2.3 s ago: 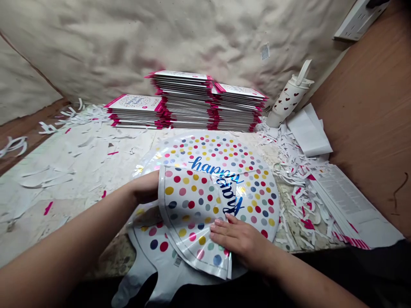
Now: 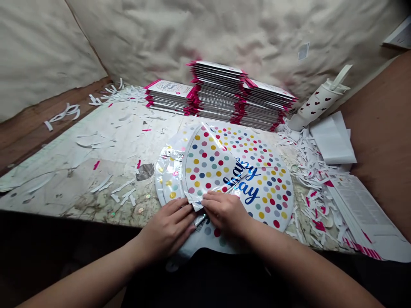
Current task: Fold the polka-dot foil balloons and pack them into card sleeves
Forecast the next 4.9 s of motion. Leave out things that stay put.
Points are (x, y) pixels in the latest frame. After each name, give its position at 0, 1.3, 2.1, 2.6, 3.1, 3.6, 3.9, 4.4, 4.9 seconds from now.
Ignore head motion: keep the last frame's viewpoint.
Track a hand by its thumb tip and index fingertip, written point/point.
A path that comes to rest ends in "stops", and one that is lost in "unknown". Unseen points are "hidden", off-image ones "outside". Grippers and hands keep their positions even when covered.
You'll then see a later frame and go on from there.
polka-dot foil balloon: (207, 169) (209, 168) (211, 184) (210, 191) (209, 186) (199, 173) (201, 174) (215, 180) (234, 214)
left hand: (192, 226)/(201, 215) (202, 215)/(205, 217) (191, 142)/(196, 141) (234, 181)/(242, 169) (217, 181)/(222, 167) (211, 206)/(214, 182) (213, 213)/(214, 187) (209, 196)/(211, 178) (216, 213)/(235, 206)
right hand: (206, 205)/(200, 205) (229, 204)/(217, 189) (231, 203)/(220, 195) (240, 198)/(233, 193) (238, 199)/(231, 203) (234, 164)/(232, 167) (216, 184)/(224, 165) (230, 200)/(220, 195) (251, 219)/(237, 212)

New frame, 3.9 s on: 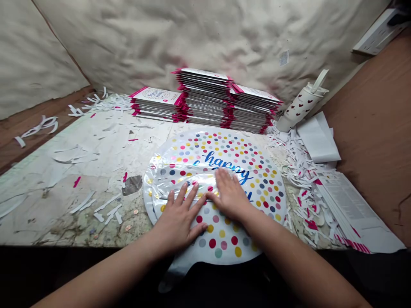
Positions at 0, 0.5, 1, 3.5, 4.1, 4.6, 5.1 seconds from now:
polka-dot foil balloon: (193, 183) (207, 189) (228, 224) (266, 192) (267, 204) (267, 191) (268, 169)
white and pink card sleeve: (356, 211) (356, 211) (356, 211) (208, 213) (203, 225) (205, 222) (254, 164)
left hand: (206, 224)/(207, 195) (201, 207)/(204, 187) (210, 224)/(229, 215) (207, 222)/(203, 228) (247, 209)/(246, 206) (244, 205)/(245, 203) (244, 187)/(244, 145)
right hand: (209, 193)/(216, 172) (222, 210)/(213, 205) (246, 227)/(231, 222) (272, 197)/(269, 193) (266, 215)/(260, 206) (246, 201)/(248, 204) (291, 199)/(294, 184)

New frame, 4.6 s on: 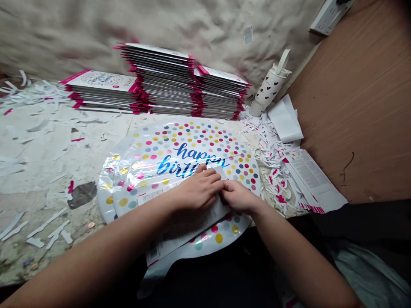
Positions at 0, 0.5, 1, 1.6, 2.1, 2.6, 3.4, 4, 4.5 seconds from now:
polka-dot foil balloon: (235, 178) (227, 156) hidden hidden hidden hidden hidden hidden hidden
white and pink card sleeve: (186, 218) (233, 155) (207, 248) (207, 284) (187, 248) (180, 250) (188, 209) (198, 177) (188, 168)
left hand: (217, 195)/(218, 194) (196, 180)/(168, 129) (190, 230)/(194, 201) (199, 253)/(191, 268) (179, 222)/(177, 235) (174, 226)/(168, 246) (168, 212)/(163, 187) (191, 204)/(184, 201) (186, 194)/(188, 204)
right hand: (219, 191)/(222, 194) (251, 184)/(253, 168) (247, 200)/(246, 182) (203, 248)/(193, 238) (189, 210)/(181, 210) (190, 207)/(189, 211) (223, 205)/(206, 193) (215, 203)/(212, 194) (205, 197)/(196, 187)

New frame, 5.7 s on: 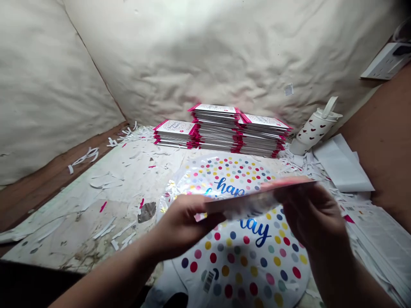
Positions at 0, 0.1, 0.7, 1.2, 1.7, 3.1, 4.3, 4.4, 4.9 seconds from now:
polka-dot foil balloon: (238, 224) (238, 224) (238, 224) (239, 216) (239, 221) (230, 191) (206, 189) (202, 184) (207, 183)
white and pink card sleeve: (257, 198) (246, 203) (174, 125) (177, 126) stops
left hand: (219, 220)/(229, 196) (205, 211)/(218, 200) (192, 136)/(194, 126) (222, 285)/(229, 298) (208, 251)/(219, 248) (207, 225)/(208, 201) (229, 233)/(226, 226) (214, 238)/(216, 234) (185, 216)/(183, 214)
right hand: (296, 190)/(285, 178) (298, 193)/(281, 170) (273, 280)/(260, 259) (272, 286)/(251, 265) (255, 257)/(245, 254) (255, 184)/(263, 171) (189, 216)/(173, 194) (198, 211)/(185, 192) (195, 199)/(191, 197)

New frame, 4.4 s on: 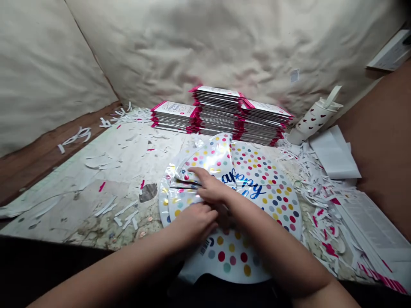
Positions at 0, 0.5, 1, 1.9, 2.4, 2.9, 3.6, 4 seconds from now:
polka-dot foil balloon: (207, 163) (208, 163) (238, 179) (231, 216) (223, 198) (227, 196) (240, 219) (235, 231)
left hand: (214, 215)/(216, 212) (186, 196)/(184, 194) (186, 185)/(184, 177) (236, 189)/(245, 181) (209, 188)/(213, 177) (238, 243)/(240, 212) (224, 221)/(234, 207) (222, 238)/(241, 228)
right hand: (199, 192)/(185, 174) (195, 181)/(191, 179) (266, 214)/(258, 205) (259, 243)/(248, 242) (262, 198)/(267, 211) (257, 207)/(255, 194) (266, 235)/(274, 210) (258, 237)/(243, 227)

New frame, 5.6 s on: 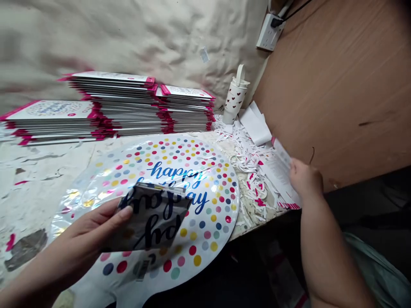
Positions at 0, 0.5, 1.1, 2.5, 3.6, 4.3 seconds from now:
polka-dot foil balloon: (149, 218) (175, 244) (218, 190) (207, 202) (161, 203) hidden
white and pink card sleeve: (284, 163) (172, 202) (158, 240) (158, 244) (171, 189) (184, 242)
left hand: (131, 212)/(148, 202) (157, 236)/(177, 226) (180, 222)/(185, 220) (191, 212)/(192, 211) (160, 223)/(157, 192) (171, 226)/(167, 249)
right hand: (285, 167)/(283, 160) (194, 259)/(180, 230) (221, 190)/(223, 186) (202, 191)/(208, 192) (184, 212)/(180, 194) (173, 221)/(166, 222)

